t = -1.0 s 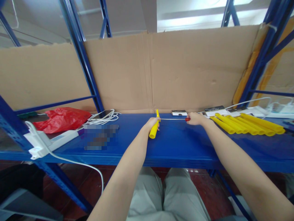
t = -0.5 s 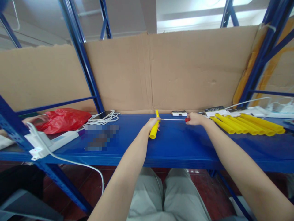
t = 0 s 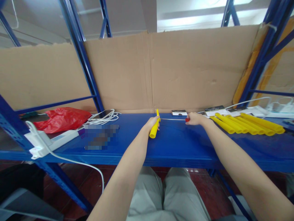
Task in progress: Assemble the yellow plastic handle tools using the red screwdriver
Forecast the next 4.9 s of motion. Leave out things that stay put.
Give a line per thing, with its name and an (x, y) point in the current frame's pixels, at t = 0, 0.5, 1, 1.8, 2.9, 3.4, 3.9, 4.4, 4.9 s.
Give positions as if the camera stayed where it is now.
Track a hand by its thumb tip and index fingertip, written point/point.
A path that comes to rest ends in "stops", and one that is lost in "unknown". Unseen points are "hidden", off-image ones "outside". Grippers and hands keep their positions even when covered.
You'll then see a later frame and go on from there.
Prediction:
yellow plastic scraper handle: (155, 126) (155, 127) (155, 126) (155, 126) (156, 127) (156, 127) (158, 127) (160, 127) (162, 128)
red-handled screwdriver: (187, 120) (186, 120) (186, 120) (186, 120) (188, 119) (185, 124) (181, 125) stops
left hand: (159, 116)/(161, 121) (159, 116)/(161, 120) (159, 116)/(161, 120) (160, 116)/(160, 120) (160, 116)/(160, 120) (160, 116)/(161, 120) (163, 116)/(165, 121) (168, 117)/(169, 122) (169, 118)/(169, 124)
right hand: (187, 123)/(187, 122) (187, 124)/(188, 123) (188, 124)/(188, 123) (189, 124)/(188, 124) (191, 122)/(191, 123) (189, 127)/(185, 125) (172, 124)/(170, 122) (171, 120)/(170, 121) (172, 121)/(171, 123)

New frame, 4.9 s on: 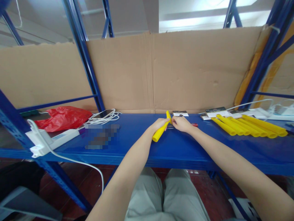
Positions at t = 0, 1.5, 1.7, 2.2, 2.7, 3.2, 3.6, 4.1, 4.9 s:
yellow plastic scraper handle: (162, 128) (163, 121) (156, 123) (158, 125) stops
left hand: (169, 119)/(170, 124) (164, 111)/(167, 113) (155, 112)/(159, 114) (157, 114)/(161, 116) stops
right hand: (173, 122)/(172, 124) (189, 119)/(187, 121) (189, 120)/(187, 122) (184, 120)/(184, 120) (185, 119)/(185, 118) (188, 117)/(183, 118) (181, 121)/(175, 121) (179, 121)/(174, 119) (186, 120)/(182, 119)

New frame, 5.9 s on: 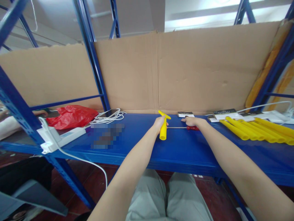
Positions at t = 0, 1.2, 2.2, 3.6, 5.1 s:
red-handled screwdriver: (187, 128) (187, 128) (192, 118) stops
left hand: (164, 115)/(167, 118) (165, 120)/(161, 115) (164, 120)/(162, 114) stops

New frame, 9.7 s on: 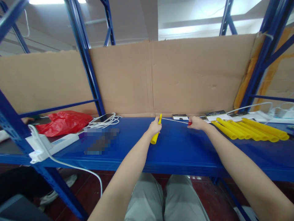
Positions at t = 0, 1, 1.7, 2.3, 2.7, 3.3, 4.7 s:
yellow plastic scraper handle: (157, 131) (157, 131) (162, 131) stops
red-handled screwdriver: (189, 123) (189, 125) (178, 129) (180, 132) stops
left hand: (160, 125)/(160, 118) (160, 125)/(160, 119) (166, 126)/(167, 119) (169, 127)/(171, 121) stops
right hand: (189, 127)/(189, 126) (190, 128)/(190, 128) (174, 128)/(173, 128) (173, 121)/(171, 123) (173, 122)/(173, 124) (186, 121)/(185, 123) (187, 122)/(186, 123)

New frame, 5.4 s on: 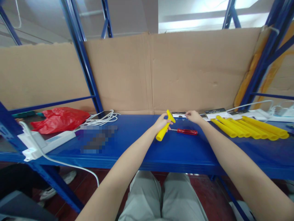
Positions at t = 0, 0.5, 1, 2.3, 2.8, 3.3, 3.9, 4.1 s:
yellow plastic scraper handle: (164, 128) (174, 120) (170, 120) (162, 125) (164, 126) (164, 126) (163, 124) (163, 124)
gray metal scraper blade: hidden hidden hidden hidden hidden hidden (172, 117) (189, 114)
left hand: (170, 121)/(169, 115) (176, 114)/(182, 115) (173, 114)/(177, 114) (162, 126)/(169, 122) (164, 127)/(171, 124) (165, 128)/(171, 124) (163, 126)/(170, 121) (163, 126)/(170, 121)
right hand: (187, 115)/(184, 117) (183, 113)/(181, 115) (183, 114)/(180, 116) (185, 124)/(176, 124) (182, 123)/(175, 121) (181, 122)/(175, 121) (176, 118)/(175, 120) (189, 116)/(189, 118)

